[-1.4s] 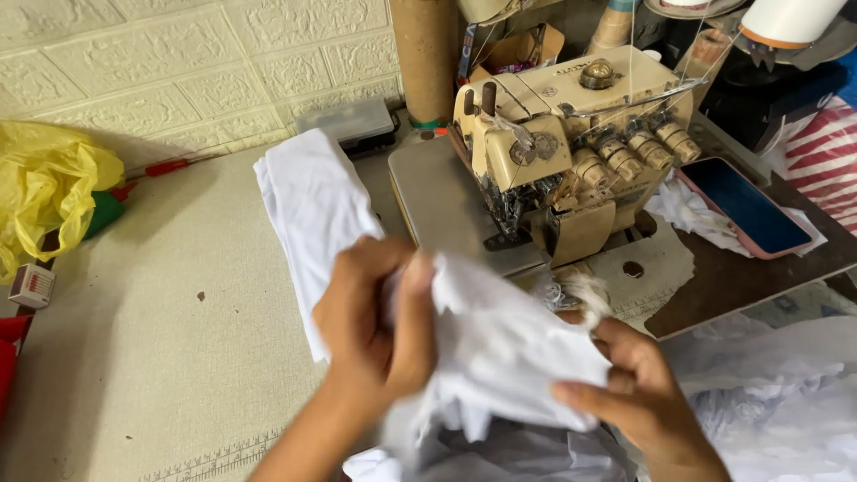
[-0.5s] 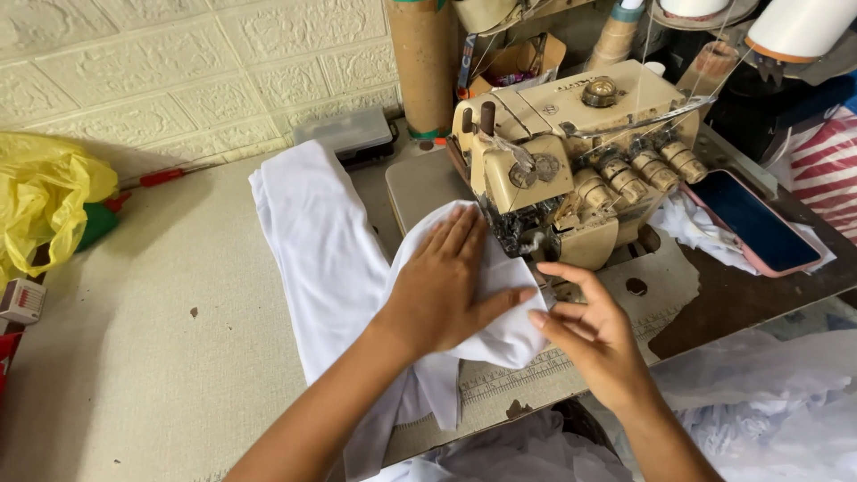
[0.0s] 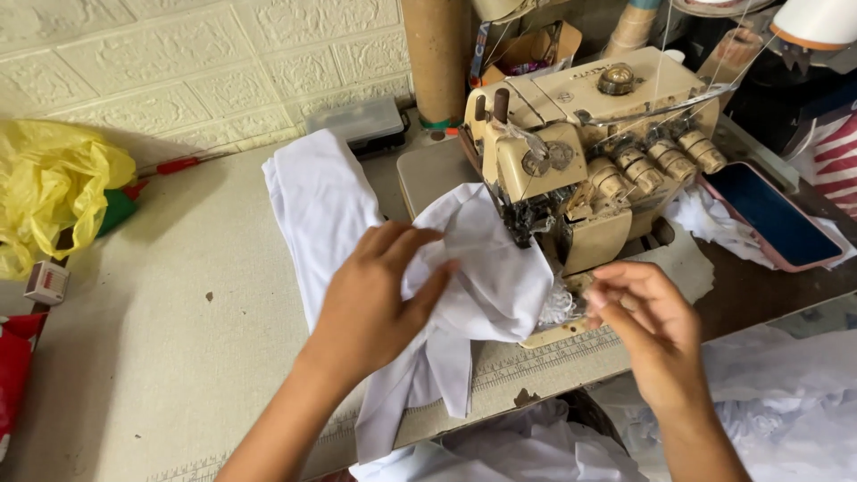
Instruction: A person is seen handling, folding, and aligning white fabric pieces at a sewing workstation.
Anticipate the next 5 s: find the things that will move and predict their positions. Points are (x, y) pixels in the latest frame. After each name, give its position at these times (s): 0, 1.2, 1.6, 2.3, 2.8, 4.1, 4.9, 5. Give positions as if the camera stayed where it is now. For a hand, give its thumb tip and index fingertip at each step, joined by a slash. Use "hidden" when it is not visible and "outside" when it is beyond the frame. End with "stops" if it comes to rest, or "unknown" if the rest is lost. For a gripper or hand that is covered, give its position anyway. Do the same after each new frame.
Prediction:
white fabric piece: (475, 281) (534, 365) (567, 384) (492, 358) (472, 326) (474, 295) (499, 400) (495, 373)
left hand: (453, 270)/(442, 235) (453, 377)/(458, 379) (530, 453)/(510, 383) (394, 408)/(414, 397) (389, 393)/(377, 412) (401, 418)/(398, 408) (405, 450)/(414, 435) (428, 437)/(431, 418)
right hand: (599, 306)/(593, 284) (635, 400)/(607, 374) (706, 406)/(668, 368) (467, 394)/(442, 356) (572, 391)/(566, 393) (551, 382)/(552, 372) (516, 342)/(516, 342) (537, 310)/(536, 307)

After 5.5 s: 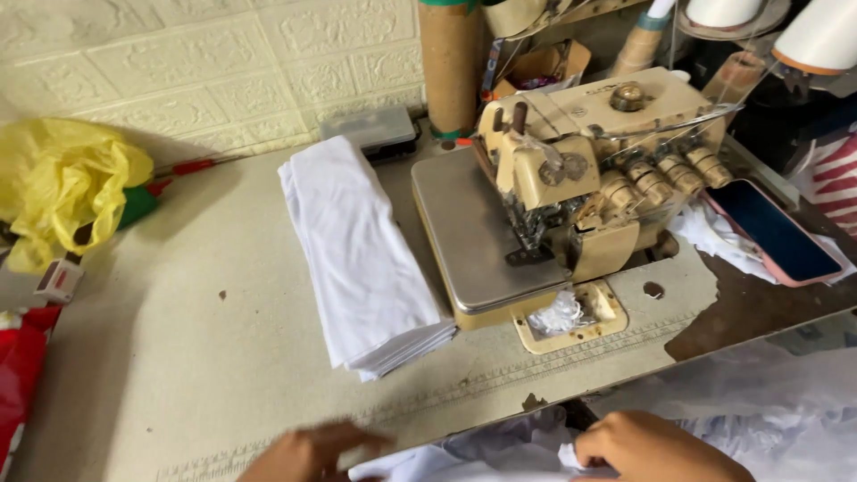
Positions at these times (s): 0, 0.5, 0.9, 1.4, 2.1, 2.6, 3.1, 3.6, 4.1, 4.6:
white fabric piece: (359, 252) (359, 252) (346, 247) (339, 248) (340, 252) (337, 251) (325, 232) (305, 234) (294, 165) hidden
left hand: (386, 452)/(395, 432) (415, 330)/(417, 318) (418, 327)/(409, 332) (398, 304)/(393, 311) (370, 319)/(368, 294) (387, 312)/(391, 308) (356, 290)/(364, 294) (291, 219)/(305, 216) (247, 157)/(242, 145) (109, 257)/(121, 238)
right hand: outside outside (507, 383)/(517, 382) (435, 315)/(429, 323) (423, 311)/(419, 312) (399, 308)/(387, 290) (377, 286)/(363, 274) (315, 221)/(302, 215) (277, 103)/(297, 89) unknown

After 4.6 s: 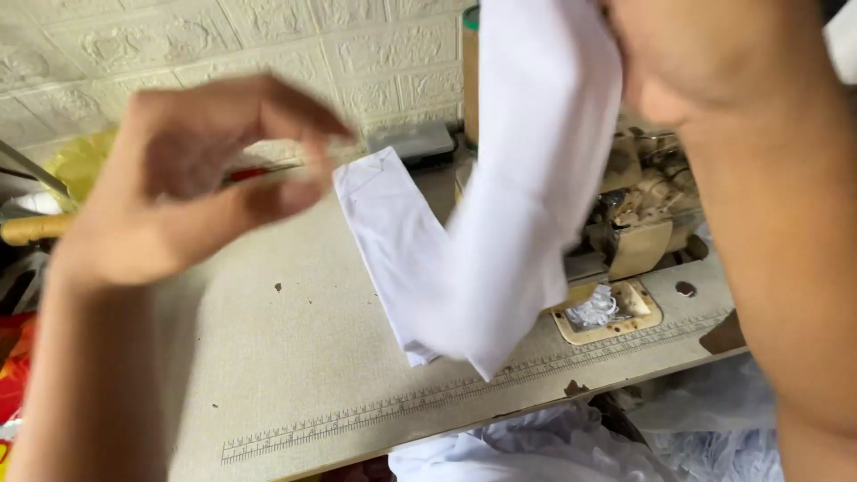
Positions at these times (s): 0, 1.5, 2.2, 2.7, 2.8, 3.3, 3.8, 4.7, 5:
white fabric piece: hidden (510, 332) (508, 303) (403, 319) (435, 330) (631, 343) (605, 369) (565, 384) (636, 405)
left hand: (318, 185)/(324, 172) (436, 251)/(434, 235) (350, 204)/(357, 165) (218, 220)/(227, 189) (239, 254)/(237, 223) (368, 249)/(375, 251) (423, 241)/(436, 261) (579, 364)/(567, 376) (492, 372)/(472, 399)

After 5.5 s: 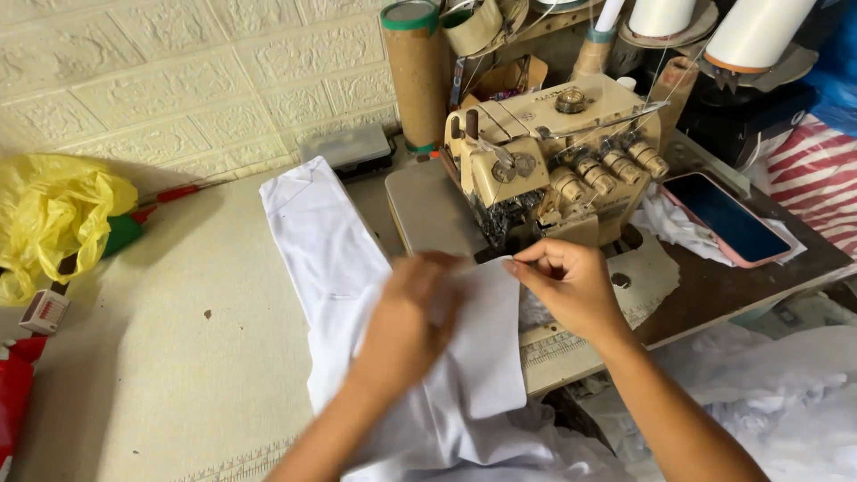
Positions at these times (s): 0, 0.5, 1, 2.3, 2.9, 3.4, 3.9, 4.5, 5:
white fabric piece: (442, 368) (434, 351) (437, 359) (512, 366) (490, 344) (436, 265) (505, 352) (525, 352) (536, 351)
left hand: (452, 294)/(457, 266) (502, 304)/(488, 256) (503, 298)/(487, 251) (519, 437)/(536, 414) (499, 414)/(504, 376) (458, 288)/(460, 267) (512, 414)/(513, 389) (470, 344)/(474, 311) (423, 350)/(436, 347)
right hand: (509, 268)/(513, 273) (557, 277)/(545, 273) (527, 378)/(519, 372) (572, 420)/(573, 427) (560, 365)/(556, 373) (520, 256)/(518, 251) (547, 281)/(534, 306) (555, 276)/(532, 285) (651, 286)/(632, 277)

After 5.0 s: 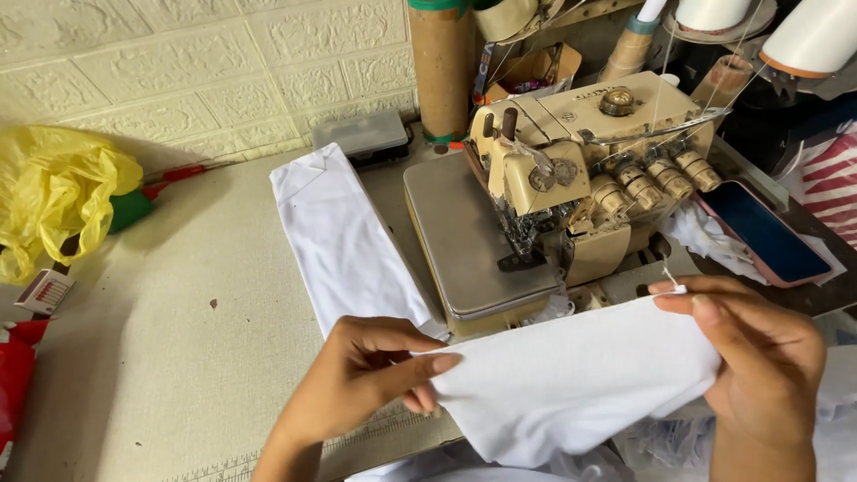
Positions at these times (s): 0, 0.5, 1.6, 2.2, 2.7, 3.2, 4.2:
white fabric piece: (569, 375) (435, 390) (427, 373) (432, 395) (444, 387) (527, 439) (430, 365)
left hand: (447, 368)/(460, 363) (355, 290)/(365, 295) (288, 322)/(285, 338) (266, 357)/(270, 379) (266, 374)/(295, 393) (323, 401)/(319, 414) (522, 311)/(519, 267)

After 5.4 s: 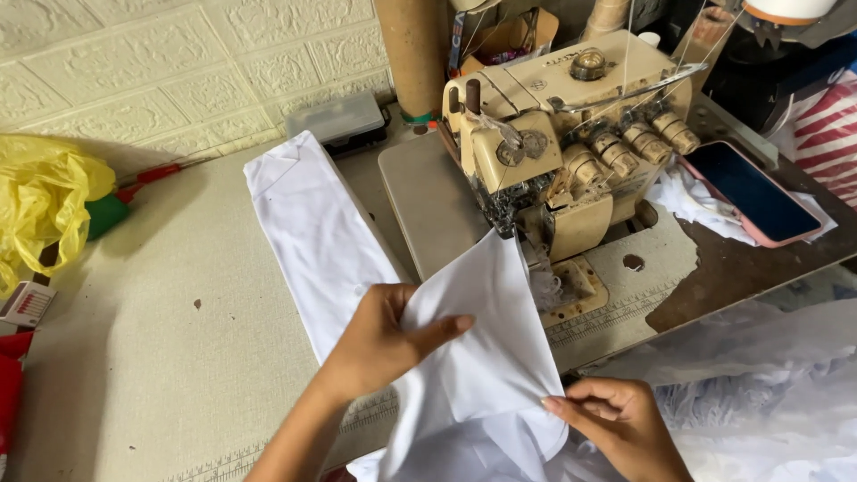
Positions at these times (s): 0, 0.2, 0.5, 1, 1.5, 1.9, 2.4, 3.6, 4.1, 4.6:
white fabric piece: (475, 361) (492, 363) (493, 361) (488, 350) (506, 365) (506, 361) (459, 296) (541, 348) (594, 377) (593, 370)
left hand: (470, 326)/(425, 347) (459, 328)/(464, 357) (482, 375)/(504, 363) (481, 427)/(471, 397) (518, 459)/(539, 413) (516, 445)/(519, 393) (488, 355)/(475, 314) (491, 333)/(500, 278) (530, 375)/(541, 332) (533, 352)/(522, 287)
right hand: (548, 409)/(545, 416) (559, 421)/(558, 425) (551, 411)/(546, 415) (541, 393)/(542, 382) (563, 406)/(563, 412) (575, 392)/(573, 404) (533, 270)/(529, 278) (557, 296)/(536, 304) (583, 312)/(560, 317) (590, 306)/(565, 299)

